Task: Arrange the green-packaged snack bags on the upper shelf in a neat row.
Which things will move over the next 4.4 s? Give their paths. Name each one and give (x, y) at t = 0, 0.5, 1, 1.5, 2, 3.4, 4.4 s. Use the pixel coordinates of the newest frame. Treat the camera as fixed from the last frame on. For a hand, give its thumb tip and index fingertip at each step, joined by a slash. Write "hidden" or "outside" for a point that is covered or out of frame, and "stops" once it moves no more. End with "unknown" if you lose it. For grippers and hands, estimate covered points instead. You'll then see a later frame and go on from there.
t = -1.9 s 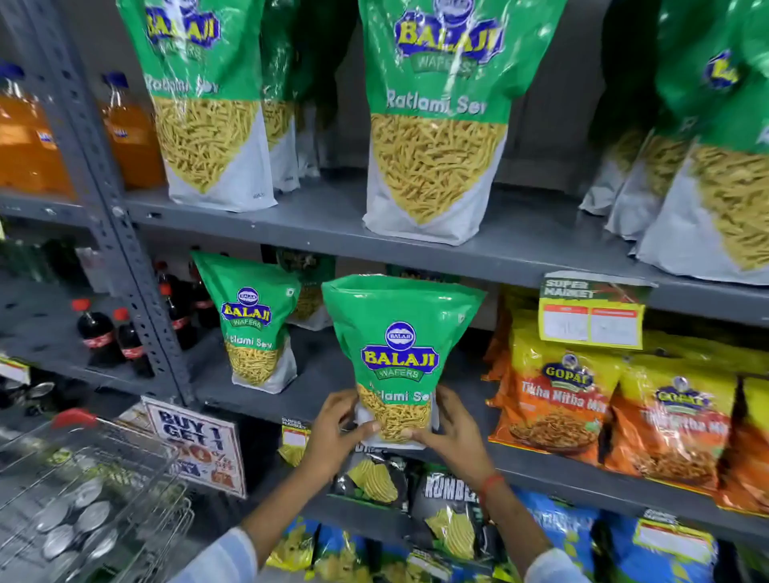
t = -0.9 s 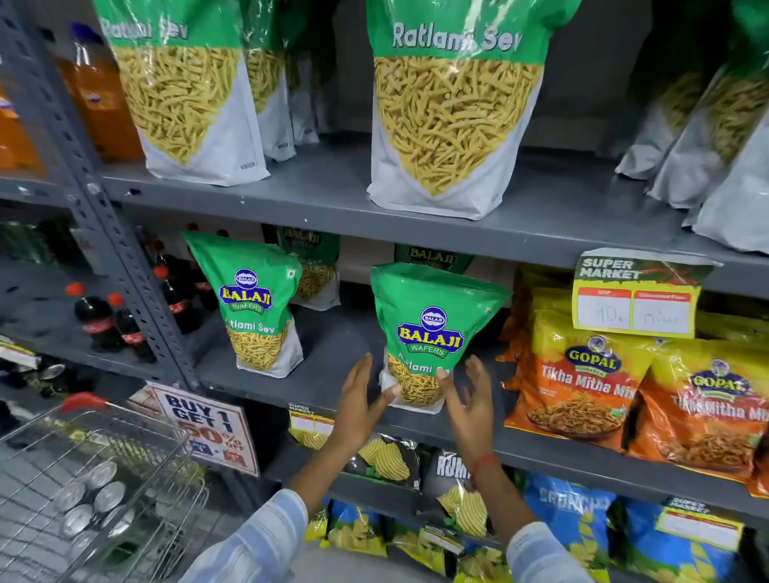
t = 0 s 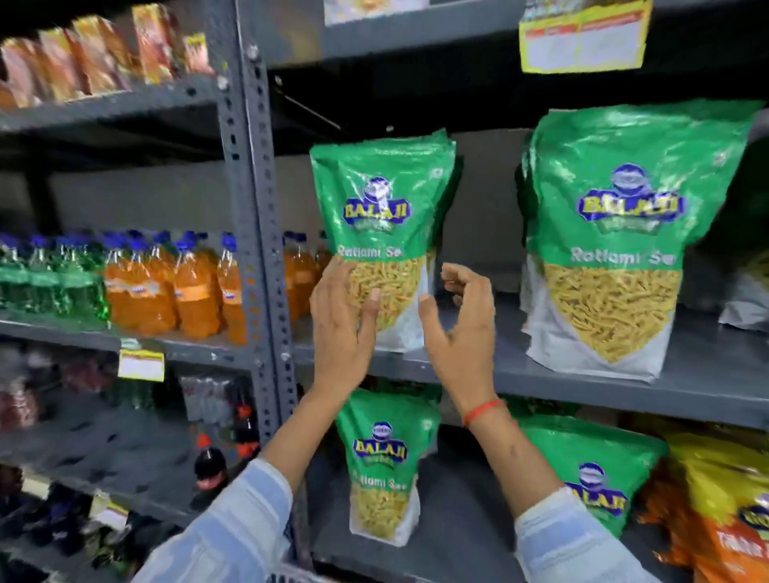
left hand: (374, 290)/(352, 263) (375, 302)/(368, 272) (371, 308)/(369, 277) (374, 294)/(318, 251) (590, 274)/(505, 234) (751, 267)/(662, 212) outside
right hand: (425, 295)/(441, 270) (376, 321)/(410, 269) (380, 313)/(406, 266) (409, 283)/(457, 249) (611, 282)/(691, 243) outside outside

